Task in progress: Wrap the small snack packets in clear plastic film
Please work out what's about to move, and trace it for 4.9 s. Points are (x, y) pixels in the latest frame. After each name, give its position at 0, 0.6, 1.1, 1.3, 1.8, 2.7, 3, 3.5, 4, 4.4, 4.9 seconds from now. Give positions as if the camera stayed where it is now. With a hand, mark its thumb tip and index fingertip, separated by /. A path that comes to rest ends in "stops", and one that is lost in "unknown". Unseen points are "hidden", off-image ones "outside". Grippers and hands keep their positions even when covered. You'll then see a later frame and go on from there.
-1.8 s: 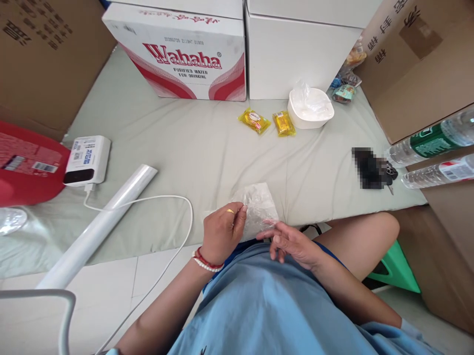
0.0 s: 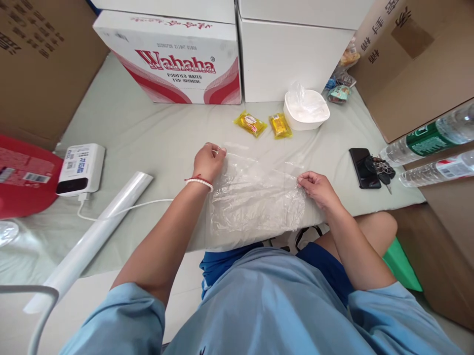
clear plastic film sheet: (257, 195) (263, 187) (262, 188) (261, 188) (253, 189) (259, 191) (260, 190) (260, 189) (257, 187) stops
yellow snack packet: (250, 123) (250, 123) (250, 123) (250, 123) (250, 114) (251, 179) (252, 184) (252, 184) (252, 184) hidden hidden
yellow snack packet: (280, 125) (280, 125) (280, 125) (280, 125) (280, 125) (280, 125) (280, 125) (269, 130) (251, 179) stops
right hand: (297, 178)/(299, 181) (300, 169)/(299, 167) (307, 204)/(306, 186) (301, 172)/(302, 159) (257, 119)/(258, 116) (256, 188)/(249, 175) (259, 163)/(262, 150) (269, 137)/(268, 123) (258, 187)/(250, 172) stops

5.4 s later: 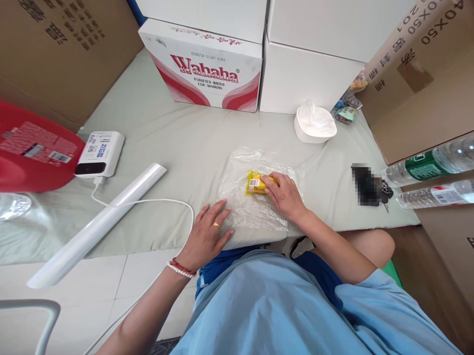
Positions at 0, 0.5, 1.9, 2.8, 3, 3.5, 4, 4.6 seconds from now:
clear plastic film sheet: (259, 191) (257, 192) (260, 177) (262, 177) (263, 178) (264, 178) (264, 178) (260, 176)
yellow snack packet: (259, 183) (263, 184) (264, 183) (268, 186) (268, 187) (267, 188) (268, 188) (259, 183)
left hand: (230, 229)/(233, 210) (222, 228)/(228, 224) (229, 179)/(228, 180) (262, 183)/(264, 179) (260, 179)/(263, 181) (262, 179)/(263, 183) (262, 180)/(262, 184) (240, 163)/(233, 167)
right hand: (268, 189)/(261, 177) (274, 203)/(274, 178) (283, 194)/(288, 199) (284, 182)/(286, 189) (285, 183)/(287, 189) (284, 185)/(284, 191) (283, 185)/(276, 183) (268, 191)/(262, 187)

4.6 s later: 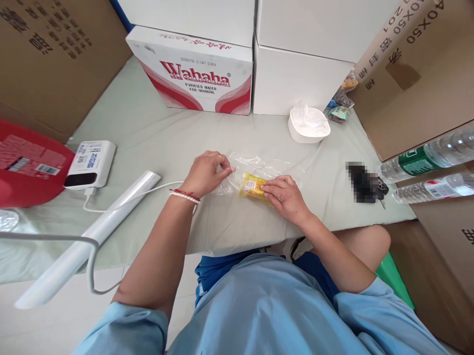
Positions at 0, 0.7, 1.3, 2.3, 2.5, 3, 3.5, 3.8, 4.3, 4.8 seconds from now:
clear plastic film sheet: (256, 178) (255, 181) (258, 179) (247, 182) (247, 180) (246, 187) (246, 186) (243, 184) (247, 184) (248, 179)
yellow snack packet: (255, 186) (261, 187) (263, 190) (254, 185) (255, 184) (249, 187) (248, 186) (245, 184) (249, 184) (251, 181)
left hand: (235, 167)/(228, 171) (258, 189)/(261, 187) (259, 190)/(261, 190) (252, 190)/(255, 198) (253, 189)/(257, 194) (222, 171)/(223, 170) (243, 182)/(235, 184) (234, 179)/(231, 181) (243, 186)/(250, 185) (247, 186)/(255, 180)
right hand: (265, 194)/(258, 190) (271, 165)/(269, 164) (260, 159)/(267, 157) (258, 193)/(247, 186) (260, 194)/(248, 186) (252, 201)/(242, 200) (252, 201)/(241, 190) (250, 197)/(241, 193) (251, 197)/(244, 198) (254, 193)/(247, 190)

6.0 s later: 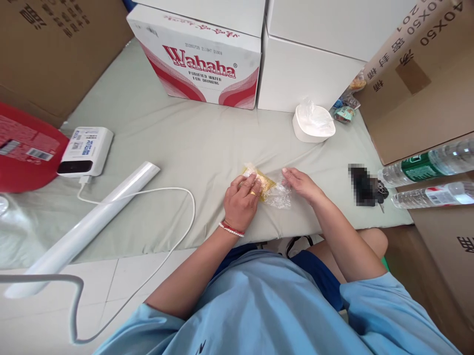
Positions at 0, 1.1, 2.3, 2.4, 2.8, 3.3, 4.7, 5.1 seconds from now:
clear plastic film sheet: (272, 190) (267, 193) (253, 178) (253, 178) (262, 182) (267, 191) (359, 107) (362, 112)
yellow snack packet: (261, 181) (260, 184) (254, 179) (254, 179) (261, 180) (267, 190) (359, 108) (362, 112)
left hand: (259, 189)/(263, 182) (258, 191)/(263, 185) (253, 179)/(245, 168) (254, 180)/(246, 174) (263, 189)/(257, 173) (275, 216)/(280, 200) unknown
right hand: (283, 167)/(282, 172) (279, 203)/(283, 200) (265, 177)/(264, 180) (266, 177)/(266, 181) (273, 186)/(274, 183) (277, 195)/(275, 195) (372, 104)/(362, 113) unknown

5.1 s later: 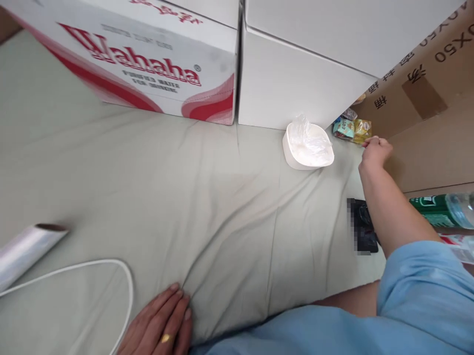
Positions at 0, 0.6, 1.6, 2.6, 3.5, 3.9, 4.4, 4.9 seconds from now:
crumpled clear plastic film: hidden hidden hidden hidden (305, 135) (305, 135) (305, 135) (332, 122)

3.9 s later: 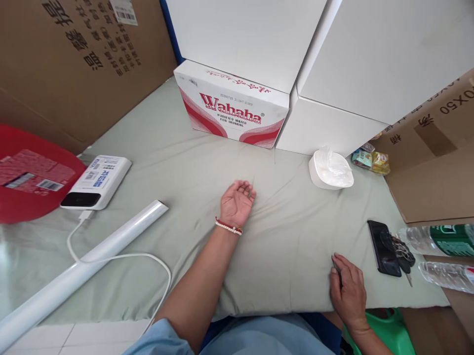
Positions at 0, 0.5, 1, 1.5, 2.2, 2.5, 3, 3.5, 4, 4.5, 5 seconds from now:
crumpled clear plastic film: (329, 163) (329, 163) (352, 152) (306, 218) (306, 217) (304, 218) (306, 217) (306, 218) (310, 221) stops
pink translucent plastic bowl: hidden (149, 109) (149, 109) (149, 109) (144, 134) (195, 165) (301, 174) (305, 185) (304, 173) (425, 258) (392, 194)
pile of assorted snack packets: hidden (150, 73) (150, 73) (150, 73) (144, 114) (197, 148) (295, 179) (287, 186) (268, 189) stops
left hand: (239, 181)/(240, 187) (247, 190)/(239, 206) (234, 220)/(227, 232) (203, 148)/(203, 147) (177, 140)/(174, 139) (214, 174)/(212, 173) (265, 160)/(258, 166) (267, 167)/(263, 178) (245, 153)/(256, 171) (309, 239)/(315, 234) (257, 260)/(268, 244)
right hand: (334, 270)/(331, 257) (343, 219)/(340, 217) (356, 152)/(361, 158) (319, 226)/(317, 224) (318, 226)/(316, 224) (317, 226)/(313, 224) (317, 226)/(313, 224) (317, 226)/(312, 223) (339, 224)/(331, 215) unknown

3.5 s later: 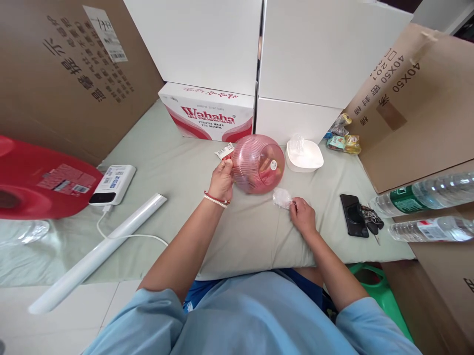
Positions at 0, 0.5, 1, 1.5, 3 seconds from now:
pink translucent plastic bowl: (258, 164) (246, 153) (323, 196) (349, 167) hidden
pile of assorted snack packets: (256, 170) (243, 175) stops
left hand: (235, 156)/(232, 165) (207, 145)/(218, 157) (270, 206)/(278, 204) (239, 232)/(248, 220) (230, 242)/(235, 224)
right hand: (292, 203)/(290, 203) (301, 195)/(299, 191) unknown

